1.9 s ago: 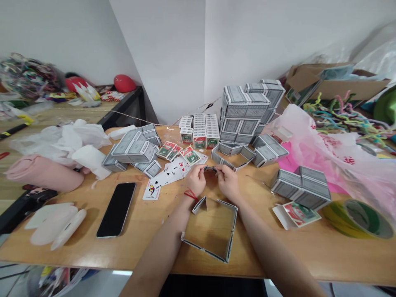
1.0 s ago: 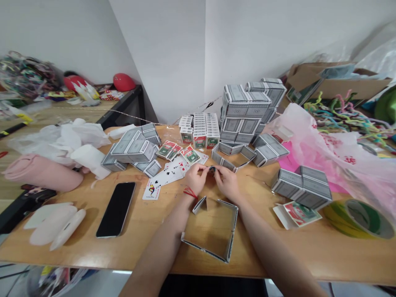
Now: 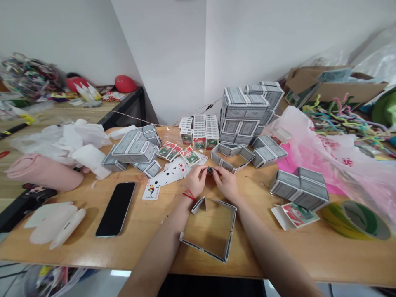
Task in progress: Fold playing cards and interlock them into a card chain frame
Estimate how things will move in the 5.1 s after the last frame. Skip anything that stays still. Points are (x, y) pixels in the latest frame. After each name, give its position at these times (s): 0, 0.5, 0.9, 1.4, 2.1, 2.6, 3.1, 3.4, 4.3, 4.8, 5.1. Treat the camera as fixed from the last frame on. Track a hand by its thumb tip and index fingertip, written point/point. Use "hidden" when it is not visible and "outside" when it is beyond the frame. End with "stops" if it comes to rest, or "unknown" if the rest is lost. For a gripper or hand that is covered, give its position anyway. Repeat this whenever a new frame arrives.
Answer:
folded playing card: (210, 171) (207, 169) (206, 164) (207, 165) (209, 169) (211, 171) (212, 172) (211, 172) (206, 170) (211, 172) (211, 173)
left hand: (205, 171)/(208, 168) (198, 170)/(204, 165) (200, 165)/(201, 159) (203, 166)/(203, 157) (214, 178)/(207, 157) (215, 181)/(211, 160) (216, 182)/(213, 162) (214, 180)/(211, 162) (206, 167)/(202, 163) (208, 169)/(207, 172) (207, 167)/(207, 174)
right hand: (214, 172)/(211, 169) (214, 173)/(210, 171) (215, 172)/(211, 170) (215, 173)/(212, 170) (213, 181)/(209, 166) (212, 183)/(211, 168) (211, 185)/(212, 169) (211, 182)/(210, 168) (212, 172)/(211, 176) stops

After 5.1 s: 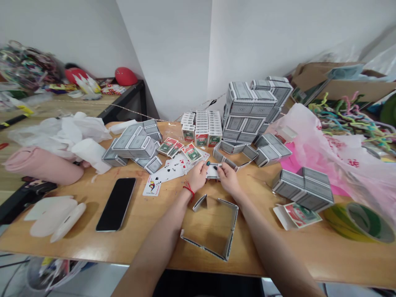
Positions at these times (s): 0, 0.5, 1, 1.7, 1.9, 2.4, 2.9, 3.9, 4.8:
folded playing card: (212, 171) (211, 168) (212, 167) (211, 167) (211, 168) (211, 168) (217, 163) stops
left hand: (209, 164)/(209, 171) (205, 162)/(203, 170) (206, 164)/(208, 163) (205, 165)/(206, 161) (205, 165)/(207, 162) (206, 165)/(207, 163) (211, 169)/(213, 167) (210, 171)/(211, 172) (208, 169)/(211, 168)
right hand: (216, 168)/(217, 172) (213, 171)/(213, 169) (218, 167)/(219, 172) (219, 169)/(217, 172) (219, 171)/(215, 168) (218, 171)/(214, 169) (225, 164)/(223, 170) (222, 167)/(223, 174) (219, 168)/(217, 174)

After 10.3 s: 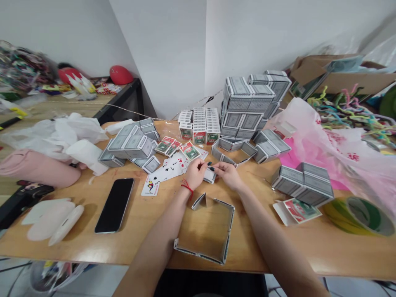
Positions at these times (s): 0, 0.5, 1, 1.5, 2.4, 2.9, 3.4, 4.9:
folded playing card: (210, 173) (210, 173) (210, 176) (210, 176) (205, 171) (212, 165) stops
right hand: (212, 169)/(212, 170) (213, 169)/(214, 171) (211, 169)/(213, 172) (212, 172)/(210, 173) (212, 171)/(207, 170) (217, 167)/(213, 165) (220, 167)/(213, 166) (216, 169)/(213, 166)

